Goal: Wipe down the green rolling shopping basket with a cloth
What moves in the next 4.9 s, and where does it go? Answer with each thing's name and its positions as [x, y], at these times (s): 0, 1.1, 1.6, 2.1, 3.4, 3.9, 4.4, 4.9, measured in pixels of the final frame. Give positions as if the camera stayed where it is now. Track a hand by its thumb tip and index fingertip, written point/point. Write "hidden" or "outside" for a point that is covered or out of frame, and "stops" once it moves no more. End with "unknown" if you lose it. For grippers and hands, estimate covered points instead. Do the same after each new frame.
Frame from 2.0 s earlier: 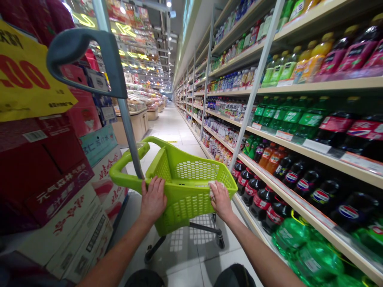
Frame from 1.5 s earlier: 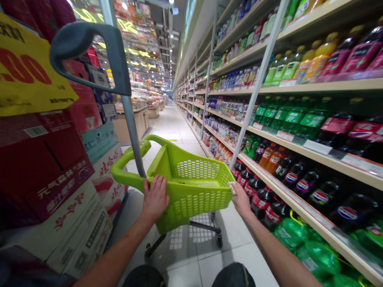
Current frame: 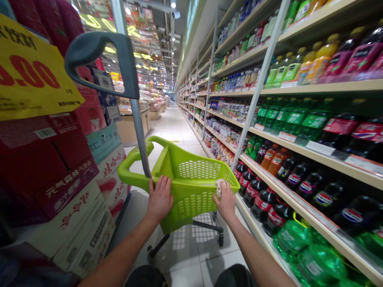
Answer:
small white cloth: [220, 187] [222, 185] [224, 189] [214, 188] [177, 211] [190, 193] [204, 188] [217, 203]
left hand: [170, 193]/[171, 179] [168, 194]/[169, 181] [170, 195]/[174, 181] [164, 195]/[169, 180] [146, 190]/[153, 173] [147, 188]/[151, 171] [169, 203]/[175, 185] [173, 201]/[178, 185]
right hand: [218, 194]/[221, 184] [227, 191]/[220, 185] [231, 197]/[222, 188] [221, 195]/[213, 186] [180, 210]/[172, 206] [195, 202]/[188, 195] [210, 201]/[203, 192] [224, 207]/[217, 198]

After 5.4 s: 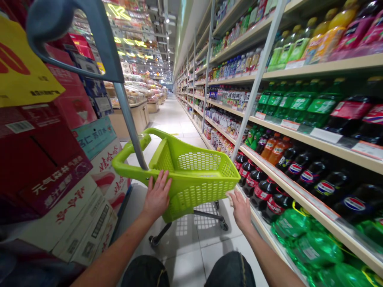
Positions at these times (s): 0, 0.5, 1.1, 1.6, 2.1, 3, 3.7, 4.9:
green rolling shopping basket: [181, 175] [181, 175] [180, 178] [184, 175] [189, 170] [187, 176] [185, 171] [186, 170]
small white cloth: [231, 198] [231, 181] [198, 178] [173, 174] [186, 171] [172, 133] [173, 190] [179, 169]
right hand: [238, 199]/[230, 189] [236, 190]/[230, 180] [199, 182]/[192, 172] [182, 179]/[173, 168] [189, 178]/[180, 168] [178, 148]/[170, 142] [178, 194]/[173, 191] [186, 176]/[180, 165]

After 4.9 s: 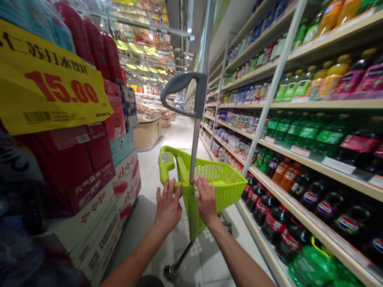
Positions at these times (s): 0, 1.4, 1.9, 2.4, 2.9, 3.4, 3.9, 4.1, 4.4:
green rolling shopping basket: [202, 187] [205, 194] [196, 203] [192, 216] [191, 222] [191, 222] [189, 222] [191, 224] [191, 225]
small white cloth: [196, 186] [196, 199] [209, 197] [223, 205] [208, 209] [193, 208] [217, 210] [207, 215] [171, 202]
left hand: [179, 202]/[181, 185] [187, 195]/[183, 195] [191, 211]/[190, 197] [181, 217]/[186, 189] [173, 223]/[181, 194] [174, 224]/[182, 196] [225, 216]/[221, 197] [208, 211]/[209, 203] [169, 196]/[175, 190]
right hand: [202, 193]/[197, 181] [198, 204]/[193, 188] [212, 202]/[203, 194] [226, 213]/[215, 202] [213, 219]/[203, 208] [206, 217]/[196, 206] [211, 224]/[213, 196] [223, 227]/[221, 198] [224, 218]/[221, 196]

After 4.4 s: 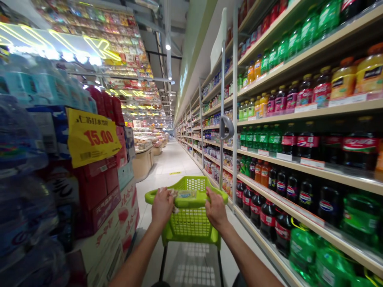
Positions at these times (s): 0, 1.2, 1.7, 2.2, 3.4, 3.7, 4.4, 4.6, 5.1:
small white cloth: [174, 199] [183, 194] [172, 192] [193, 193] [196, 191] [199, 189] [207, 193] [199, 188] [179, 189]
left hand: [172, 194]/[175, 191] [173, 196]/[179, 190] [166, 196]/[169, 191] [185, 196]/[190, 190] [197, 197]/[201, 190] [198, 197]/[202, 189] [205, 200]/[208, 192] [197, 198]/[202, 190] [180, 197]/[185, 188]
right hand: [209, 200]/[205, 186] [211, 200]/[206, 197] [209, 203]/[204, 198] [208, 202]/[204, 197] [222, 193]/[220, 185] [222, 194]/[222, 185] [221, 194]/[221, 184] [222, 194]/[222, 184] [208, 197]/[205, 190]

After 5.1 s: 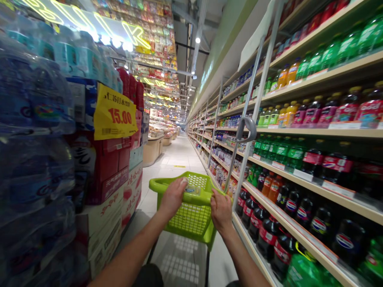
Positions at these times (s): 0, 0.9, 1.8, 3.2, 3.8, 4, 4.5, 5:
small white cloth: [184, 183] [172, 182] [198, 189] [199, 190] [204, 189] [176, 181] [167, 180] [166, 179]
left hand: [184, 190]/[190, 183] [170, 187]/[176, 180] [189, 191]/[196, 185] [193, 193]/[199, 186] [195, 195]/[203, 188] [179, 188]/[185, 180] [168, 187]/[173, 179] [166, 187]/[172, 178]

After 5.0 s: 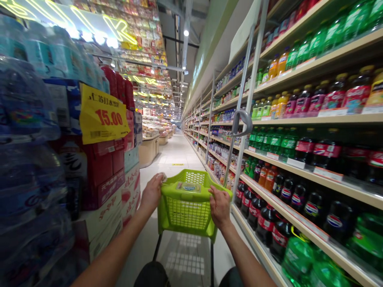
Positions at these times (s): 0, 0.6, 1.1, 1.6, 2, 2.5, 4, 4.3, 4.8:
green rolling shopping basket: [189, 203] [187, 202] [189, 200] [188, 204] [187, 203] [188, 204] [196, 203] stops
small white cloth: [163, 178] [196, 183] [179, 182] [214, 189] [226, 188] [223, 186] [214, 184] [218, 184] [209, 186]
left hand: [163, 186]/[168, 177] [193, 187]/[189, 171] [173, 186]/[175, 183] [175, 189]/[175, 185] [179, 195]/[175, 185] [181, 195]/[176, 186] [192, 195]/[188, 185] [193, 196]/[188, 186] [188, 197]/[185, 188]
right hand: [212, 197]/[209, 187] [209, 189]/[206, 179] [179, 193]/[174, 185] [219, 198]/[210, 188] [228, 195]/[220, 187] [224, 195]/[216, 187] [222, 193]/[213, 186] [222, 193]/[214, 185] [213, 194]/[204, 188]

